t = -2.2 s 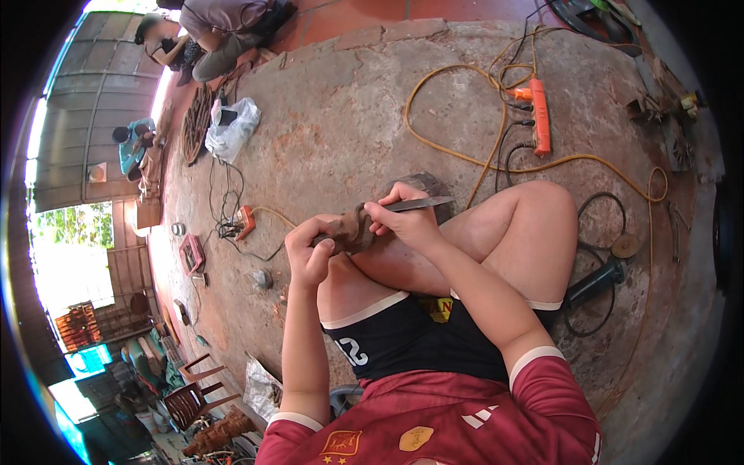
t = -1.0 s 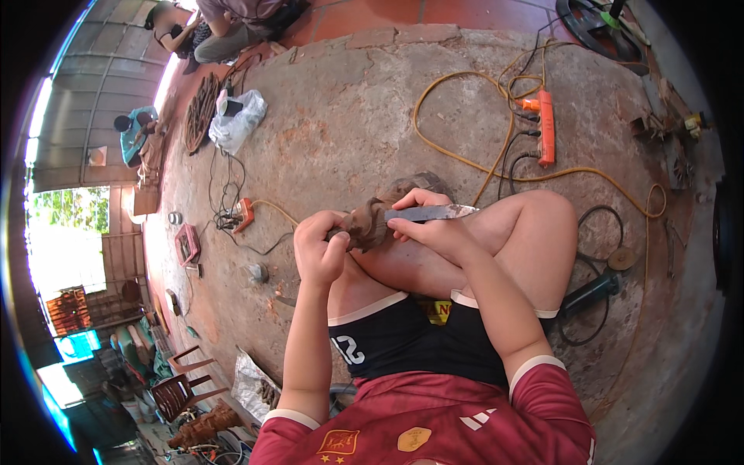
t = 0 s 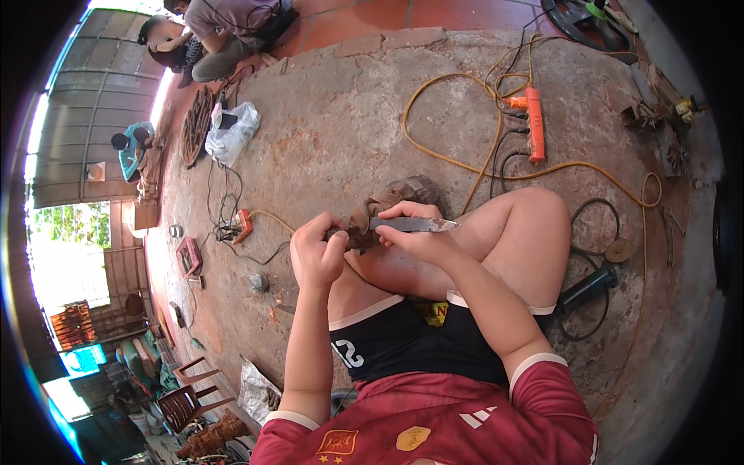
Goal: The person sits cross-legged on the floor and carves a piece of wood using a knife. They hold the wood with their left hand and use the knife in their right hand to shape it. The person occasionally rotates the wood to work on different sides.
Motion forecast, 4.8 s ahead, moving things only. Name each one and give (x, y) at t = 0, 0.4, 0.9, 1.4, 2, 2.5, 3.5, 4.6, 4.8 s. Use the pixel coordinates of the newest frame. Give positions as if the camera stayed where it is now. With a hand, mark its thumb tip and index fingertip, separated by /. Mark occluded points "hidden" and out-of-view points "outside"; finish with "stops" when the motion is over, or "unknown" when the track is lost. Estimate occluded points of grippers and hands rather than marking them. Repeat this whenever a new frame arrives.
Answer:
dark brown wooden carving: (371, 216) (373, 222) (386, 236) (396, 235) (394, 238) (383, 243) stops
flat steel carving knife: (413, 224) (414, 216) (428, 190) (430, 191) (430, 195) (415, 198) (411, 198) stops
left hand: (341, 234)/(339, 231) (344, 239)/(341, 235) (367, 258)/(359, 245) (378, 264)/(371, 249) (363, 267)/(358, 254) (356, 273)/(349, 262) (355, 272)/(351, 261) (358, 270)/(352, 259) (360, 268)/(352, 257)
right hand: (380, 231)/(378, 220) (384, 216)/(382, 208) (405, 204)/(403, 207) (409, 211)/(408, 214) (407, 212)/(406, 213) (394, 223)/(395, 222) (395, 216)/(401, 223) (388, 218)/(393, 226) (388, 215)/(396, 228)

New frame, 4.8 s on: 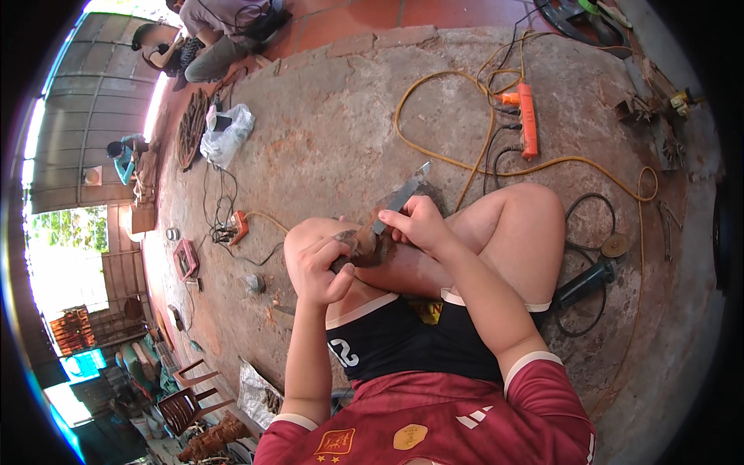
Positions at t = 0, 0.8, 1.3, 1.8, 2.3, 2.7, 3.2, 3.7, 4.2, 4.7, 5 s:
dark brown wooden carving: (372, 241) (374, 236) (374, 239) (374, 237) (375, 238) (375, 236) (372, 239) (363, 229) (362, 219) (357, 199) (348, 193)
flat steel carving knife: (401, 199) (408, 192) (398, 198) (403, 194) (397, 191) (401, 189) (389, 198) (427, 175) (438, 176) stops
left hand: (352, 267)/(344, 256) (343, 267)/(334, 257) (344, 268)/(335, 258) (341, 267)/(333, 259) (339, 266)/(332, 256) (337, 267)/(330, 257) (340, 268)/(335, 258) (334, 250)/(333, 241) (326, 218)/(328, 212) (308, 183)/(314, 185) (288, 176)/(298, 181)
right hand: (380, 213)/(388, 226) (381, 206)/(388, 220) (380, 207)/(385, 222) (379, 207)/(386, 221) (376, 204)/(384, 219) (376, 203)/(382, 217) (373, 209)/(383, 224) (405, 182)/(412, 195) (418, 178)/(424, 192) stops

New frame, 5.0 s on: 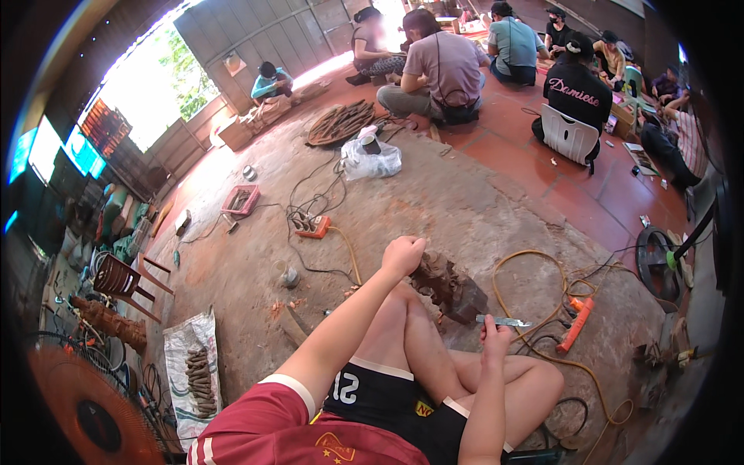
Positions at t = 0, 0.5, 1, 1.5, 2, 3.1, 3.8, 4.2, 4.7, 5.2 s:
dark brown wooden carving: (446, 287) (446, 289) (447, 290) (448, 293) (453, 303) (496, 335) (497, 328) (497, 328) (498, 326) (490, 301)
flat steel carving knife: (502, 321) (501, 321) (502, 320) (505, 319) (486, 318) (519, 328) (518, 323) (522, 320) (541, 323) (548, 326)
left hand: (422, 241)/(420, 249) (414, 244)/(412, 253) (418, 248)/(416, 257) (416, 259)/(415, 263) (430, 287)/(430, 285) (497, 325)/(490, 318) (492, 318)/(490, 312) (494, 315)/(490, 308) (492, 317)/(492, 302) (482, 251)/(476, 246)
right hand: (489, 314)/(486, 326) (486, 314)/(483, 325) (486, 314)/(484, 325) (489, 312)/(485, 324) (471, 315)/(466, 321) (494, 338)/(495, 334) (497, 330)/(498, 332) (500, 326)/(500, 325) (524, 319)/(525, 315) (552, 326)/(542, 308)

